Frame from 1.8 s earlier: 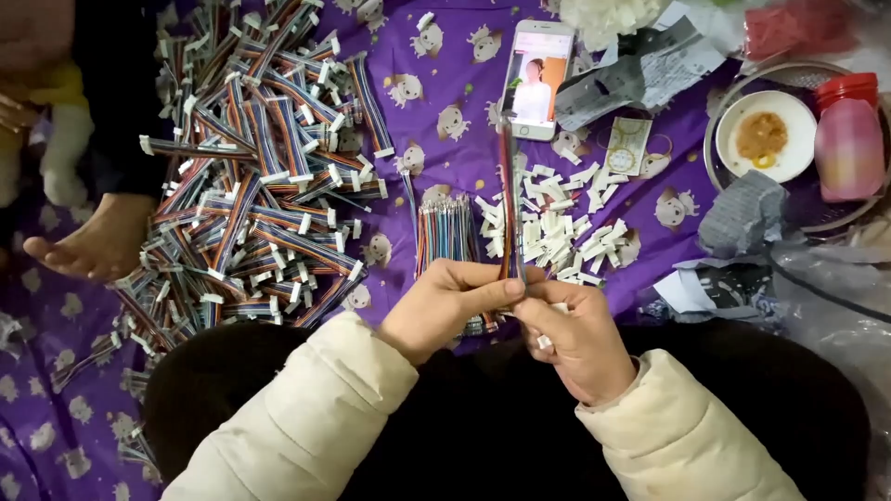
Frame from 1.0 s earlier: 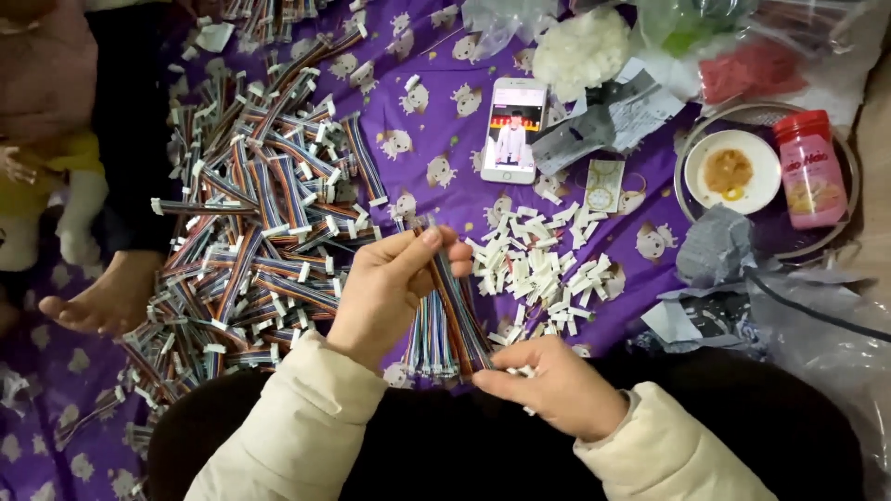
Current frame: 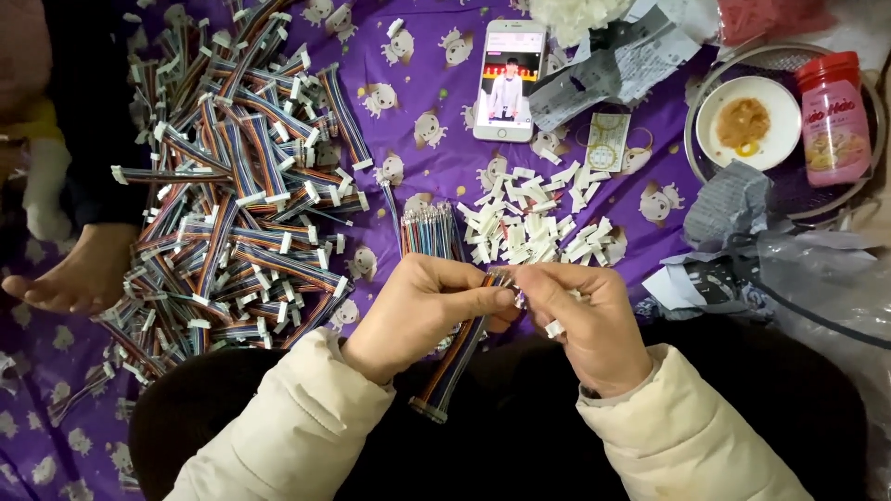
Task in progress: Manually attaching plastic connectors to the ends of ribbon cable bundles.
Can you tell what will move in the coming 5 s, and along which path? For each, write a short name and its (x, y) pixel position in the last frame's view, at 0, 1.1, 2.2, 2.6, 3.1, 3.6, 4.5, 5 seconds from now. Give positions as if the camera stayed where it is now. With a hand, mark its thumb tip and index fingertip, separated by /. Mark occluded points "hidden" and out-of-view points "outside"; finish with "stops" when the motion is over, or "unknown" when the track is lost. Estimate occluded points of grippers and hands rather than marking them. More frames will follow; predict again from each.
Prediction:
multicolored ribbon cable: (462, 348) (464, 350) (468, 361) (471, 376) (459, 369) (452, 374) (440, 346) (445, 331)
left hand: (511, 296)/(504, 319) (512, 300)/(508, 318) (519, 316)/(491, 341) (528, 325)/(496, 353) (509, 314)/(515, 325) (520, 314)/(516, 332) (499, 292)/(502, 319) (491, 276)/(500, 306)
right hand: (523, 271)/(509, 274) (517, 276)/(516, 294) (507, 282)/(504, 295) (499, 285)/(493, 295) (515, 276)/(500, 287) (510, 276)/(504, 283) (520, 280)/(495, 276) (556, 248)/(504, 245)

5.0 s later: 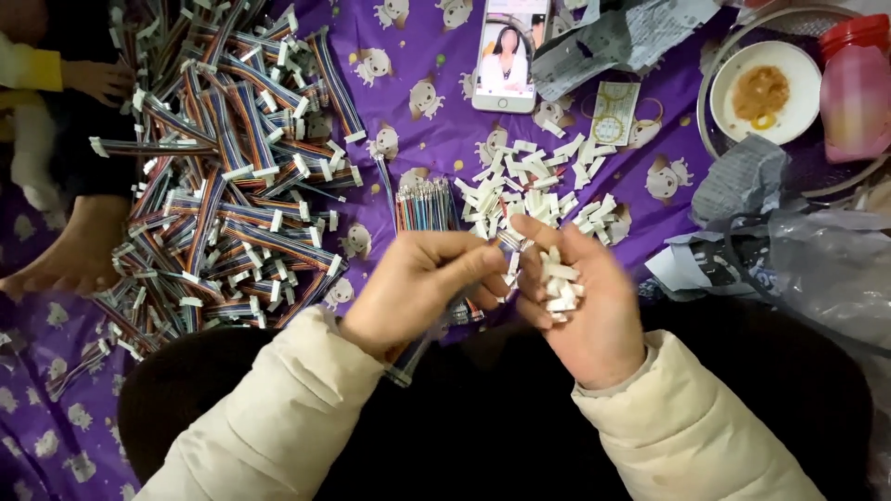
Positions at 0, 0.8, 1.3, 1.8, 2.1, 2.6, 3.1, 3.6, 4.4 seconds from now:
multicolored ribbon cable: (448, 309) (447, 326) (433, 328) (442, 187) (435, 229) (422, 306) (433, 307) (429, 309) (422, 313)
handful of white connectors: (560, 288) (541, 291) (551, 296) (582, 274) (596, 266) (575, 284) (576, 291) (575, 292) (569, 275)
white plastic connector: hidden hidden (497, 272) (548, 233) (563, 224) (526, 271) (523, 278) (520, 278) (511, 283)
crumpled gray printed wrapper: (620, 43) (620, 43) (620, 43) (620, 43) outside (600, 38) stops
left hand: (497, 253)/(505, 284) (502, 290)/(509, 313) (492, 299)/(500, 317) (517, 114)/(521, 130) (616, 103)/(611, 118) (487, 296)/(480, 319) (491, 293)/(486, 315) (491, 296)/(483, 319) (488, 301)/(480, 320)
right hand: (565, 224)/(510, 221) (523, 262)/(511, 268) (516, 283)/(490, 276) (563, 235)/(542, 214) (580, 229)/(562, 206) (544, 271)/(521, 251) (541, 281)/(524, 261) (537, 278)/(523, 260) (527, 286)/(514, 273)

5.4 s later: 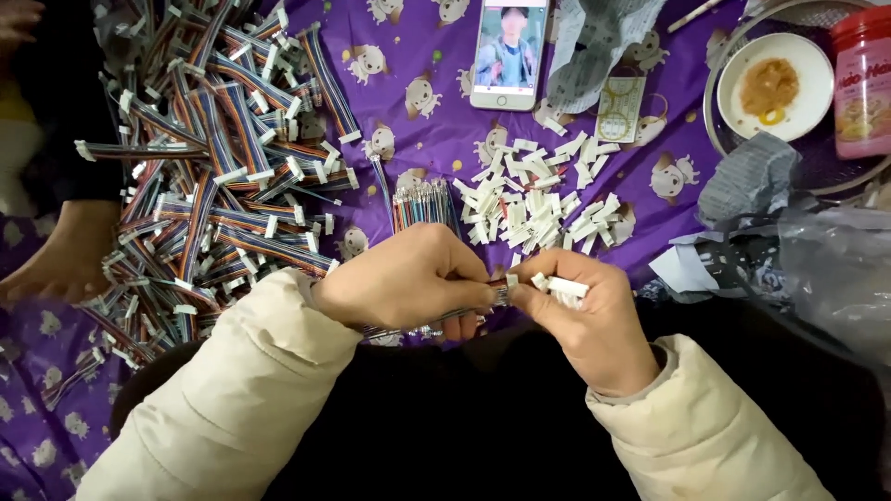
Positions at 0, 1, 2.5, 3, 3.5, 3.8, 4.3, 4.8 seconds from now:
multicolored ribbon cable: (434, 320) (508, 265) hidden hidden hidden hidden hidden hidden
multicolored ribbon cable: hidden hidden hidden (462, 289) (453, 209) (441, 227) (458, 208) (428, 245)
handful of white connectors: (564, 289) (584, 264) (540, 304) (511, 338) (528, 315) (533, 314) (537, 311) (516, 331)
white plastic connector: (511, 285) (536, 259) hidden hidden hidden hidden hidden hidden
left hand: (483, 303)/(476, 329) (500, 274)/(494, 273) (411, 292)/(387, 306) (467, 260)/(443, 302) (500, 280)/(467, 317) (457, 222)/(483, 233) (497, 268)/(505, 282) (382, 167)/(415, 171)
right hand: (518, 296)/(516, 288) (545, 259)/(538, 243) (485, 285)/(495, 329) (472, 312)/(489, 328) (481, 306)/(501, 347) (475, 301)/(504, 348) (483, 301)/(508, 344) (471, 329)/(491, 367)

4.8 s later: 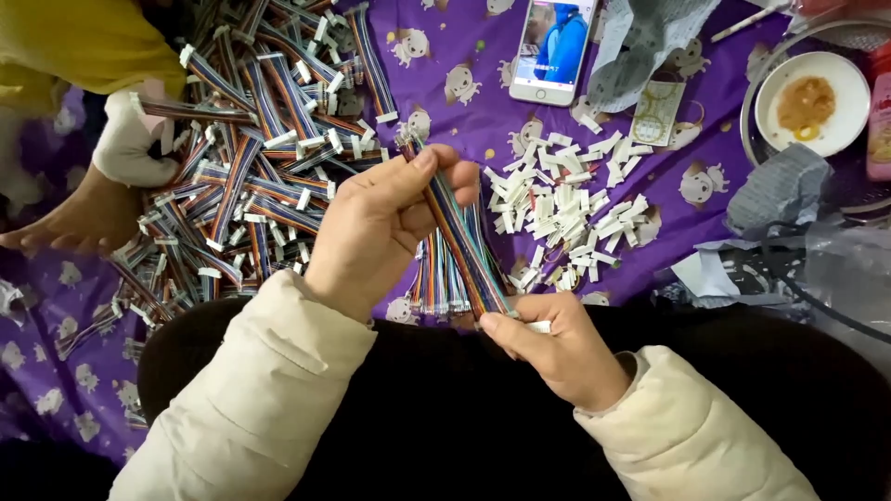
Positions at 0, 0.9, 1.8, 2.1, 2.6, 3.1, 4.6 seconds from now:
multicolored ribbon cable: (457, 237) (515, 307) (517, 312) (519, 320) (525, 328) (523, 321) (518, 319)
handful of white connectors: (537, 327) (566, 314) (563, 311) (566, 312) (573, 317) (569, 318) (558, 318)
left hand: (418, 156)/(450, 161) (497, 241)/(497, 267) (505, 236)/(515, 234) (495, 248)/(501, 250) (486, 244)/(485, 233) (490, 242)/(478, 248) (484, 245)/(490, 245)
right hand: (492, 322)/(510, 361) (504, 309)/(500, 329) (508, 315)/(494, 319) (510, 314)/(498, 333) (514, 325)/(512, 351) (510, 327)/(507, 348) (505, 323)/(554, 347)

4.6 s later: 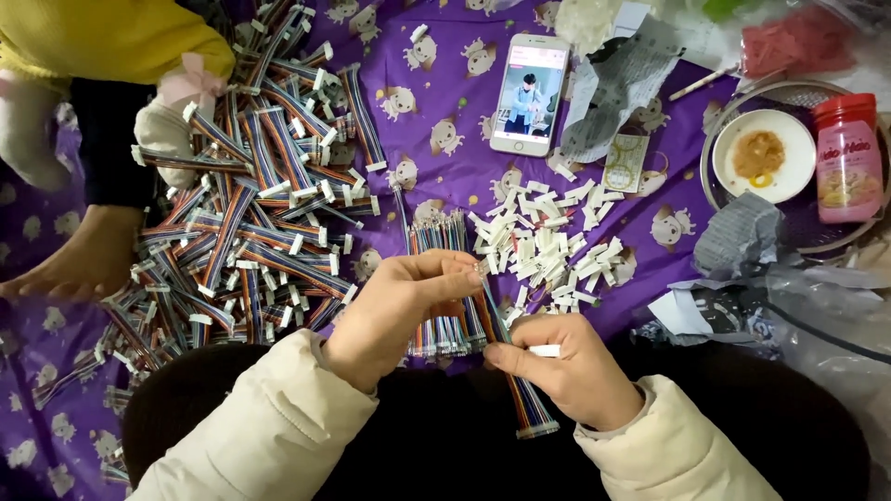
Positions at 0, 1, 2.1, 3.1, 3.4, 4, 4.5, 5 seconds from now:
multicolored ribbon cable: (505, 352) (510, 359) (505, 347) (493, 377) (484, 374) (486, 370) (484, 383) (523, 304)
handful of white connectors: (544, 351) (550, 348) (549, 346) (594, 318) (591, 319) (585, 315) (581, 319) (585, 307)
left hand: (473, 280)/(479, 280) (479, 273)/(478, 288) (500, 283)/(521, 287) (519, 329)/(532, 335) (526, 320)/(525, 343) (513, 320)/(529, 325) (517, 330)/(529, 333) (520, 307)/(528, 319)
right hand: (493, 356)/(541, 379) (496, 357)/(495, 381) (500, 353)/(485, 356) (535, 297)/(517, 296) (530, 295)/(521, 296) (534, 295)/(513, 290) (525, 299)/(506, 300) (527, 276)/(525, 287)

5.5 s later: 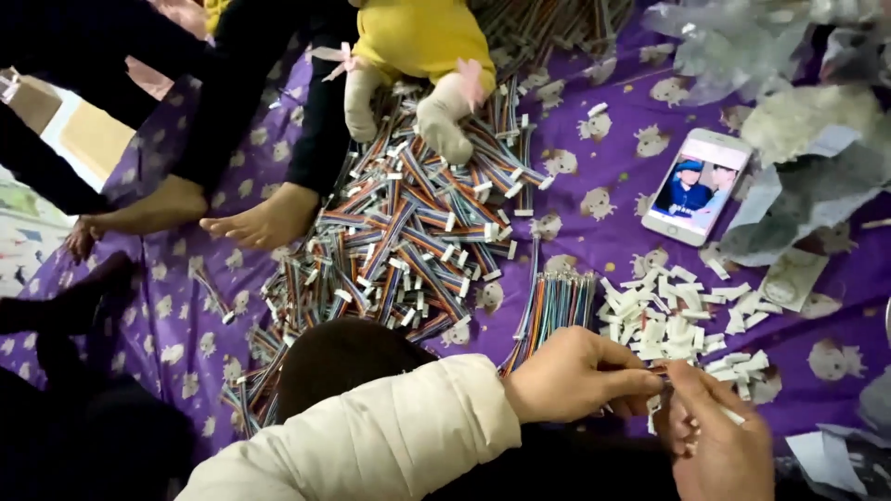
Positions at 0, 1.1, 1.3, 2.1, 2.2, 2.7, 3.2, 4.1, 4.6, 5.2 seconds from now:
multicolored ribbon cable: (654, 379) (598, 394) (599, 390) (586, 387) (587, 387) (586, 395) (571, 402) (565, 405) (567, 409) (579, 409)
handful of white connectors: (710, 424) (675, 444) (681, 455) (723, 443) (725, 444) (726, 447) (720, 468) (709, 436) (711, 431) (714, 431)
white plastic connector: hidden hidden hidden (678, 387) (677, 387) (675, 394) (656, 412) (647, 416) (649, 415) (661, 408)
left hand: (650, 386)/(649, 398) (650, 397)/(642, 416) (650, 394)/(645, 412) (635, 389)/(633, 401) (637, 386)/(633, 400) (638, 396)/(633, 413) (637, 413)/(632, 430) (626, 414)/(623, 428) (627, 414)/(624, 429) (633, 408)/(632, 434)
right hand: (682, 373)/(665, 370) (666, 408)/(648, 371) (658, 401)/(644, 378) (693, 401)/(673, 375) (697, 402)/(676, 375) (696, 407)/(677, 384) (681, 425)/(665, 399) (667, 426)/(648, 403) (661, 420)/(646, 404) (658, 413)/(654, 402)

